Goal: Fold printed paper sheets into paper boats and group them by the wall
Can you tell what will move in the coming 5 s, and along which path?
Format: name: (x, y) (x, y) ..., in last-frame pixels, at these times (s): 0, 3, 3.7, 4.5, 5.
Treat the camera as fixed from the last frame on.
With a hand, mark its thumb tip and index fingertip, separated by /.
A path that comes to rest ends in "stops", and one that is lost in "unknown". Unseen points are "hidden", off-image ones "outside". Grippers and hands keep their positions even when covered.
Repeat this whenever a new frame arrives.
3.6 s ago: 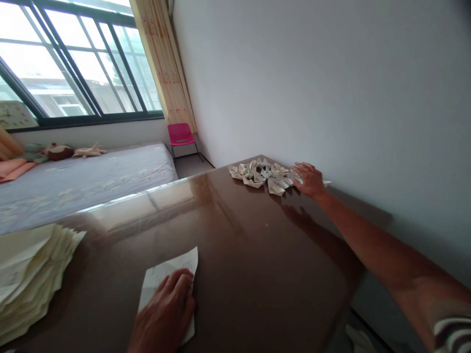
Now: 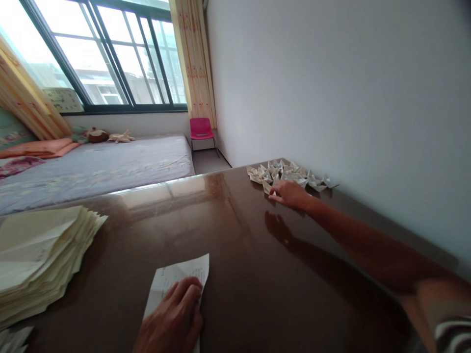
folded paper boat: (329, 183) (329, 183) (329, 183) (332, 183) (320, 177)
right hand: (270, 199)/(272, 198) (307, 203)/(302, 198) (258, 191)/(261, 193) (333, 182)/(338, 176) (328, 180)/(323, 179)

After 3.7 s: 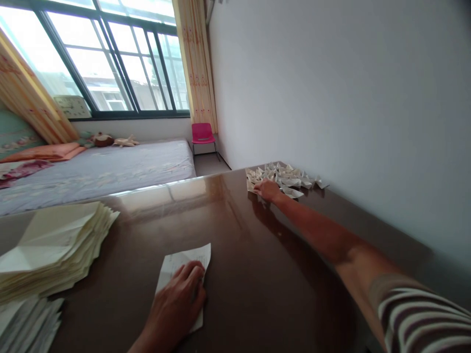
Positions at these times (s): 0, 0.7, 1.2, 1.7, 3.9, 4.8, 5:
folded paper boat: (322, 183) (322, 183) (312, 178) (319, 182) hidden hidden hidden
left hand: (199, 282)/(205, 279) (198, 283)/(203, 273) (196, 284)/(201, 274) (202, 281)/(205, 280) (196, 287)/(202, 278) (202, 283)/(203, 285) (185, 262)/(190, 267)
right hand: (255, 190)/(258, 192) (324, 182)/(328, 177) (320, 181)/(316, 180) (307, 195)/(299, 192) (317, 192)/(314, 192) (230, 271)/(207, 256) (203, 259)/(192, 259)

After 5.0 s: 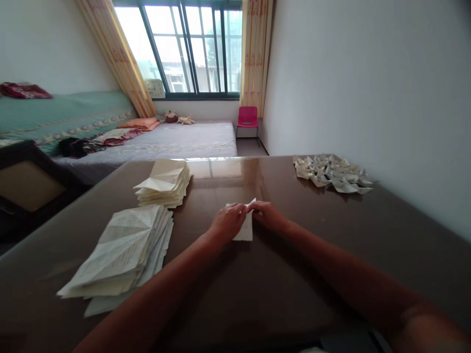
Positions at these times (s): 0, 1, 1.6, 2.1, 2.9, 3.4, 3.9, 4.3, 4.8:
white printed paper sheet: (244, 222) (242, 207) (240, 207) stops
left hand: (244, 210)/(246, 215) (231, 214)/(232, 216) (231, 213)/(233, 210) (229, 214)/(235, 209) (245, 222)/(246, 210) (239, 227)/(242, 212) (228, 218)/(235, 214) (229, 214)/(232, 212) (236, 216)/(241, 213)
right hand: (253, 214)/(245, 212) (255, 208)/(256, 216) (253, 205)/(251, 191) (253, 205)/(250, 203) (253, 203)/(249, 200) (242, 236)/(244, 209) (257, 210)/(255, 212) (247, 210)/(245, 208) (245, 216)/(244, 218)

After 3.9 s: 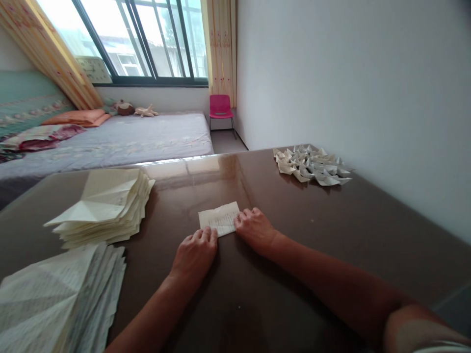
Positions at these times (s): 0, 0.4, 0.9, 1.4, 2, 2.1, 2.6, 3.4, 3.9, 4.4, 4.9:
left hand: (207, 241)/(215, 232) (207, 235)/(212, 230) (217, 237)/(223, 230) (216, 233)/(220, 234) (213, 227)/(217, 222) (214, 227)/(218, 224) (217, 229)/(216, 228) (224, 240)/(225, 224) (218, 240)/(219, 226) (215, 238)/(217, 228) (213, 231)/(211, 221)
right hand: (242, 224)/(240, 224) (230, 226)/(227, 223) (228, 237)/(227, 238) (236, 220)/(234, 224) (232, 210)/(235, 213) (232, 210)/(235, 213) (231, 209)/(236, 212) (229, 214)/(221, 205) (224, 261)/(224, 218) (223, 241)/(230, 219) (232, 220)/(231, 202)

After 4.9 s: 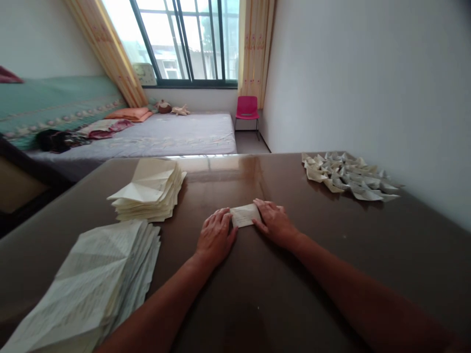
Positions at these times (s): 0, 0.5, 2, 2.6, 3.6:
left hand: (235, 227)/(233, 217) (236, 230)/(240, 220) (238, 236)/(240, 238) (238, 235)/(246, 229) (237, 232)/(246, 230)
right hand: (253, 220)/(253, 202) (256, 219)/(253, 220) (253, 220)/(261, 223) (251, 221)/(259, 220) (335, 155)/(334, 156)

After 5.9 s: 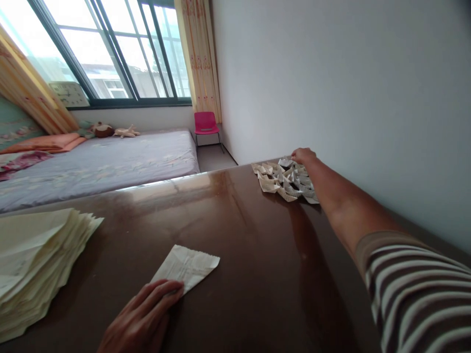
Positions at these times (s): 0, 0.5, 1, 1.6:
right hand: (290, 160)/(293, 158) (290, 154)/(292, 154) (296, 167)/(295, 166) (283, 182)/(283, 183)

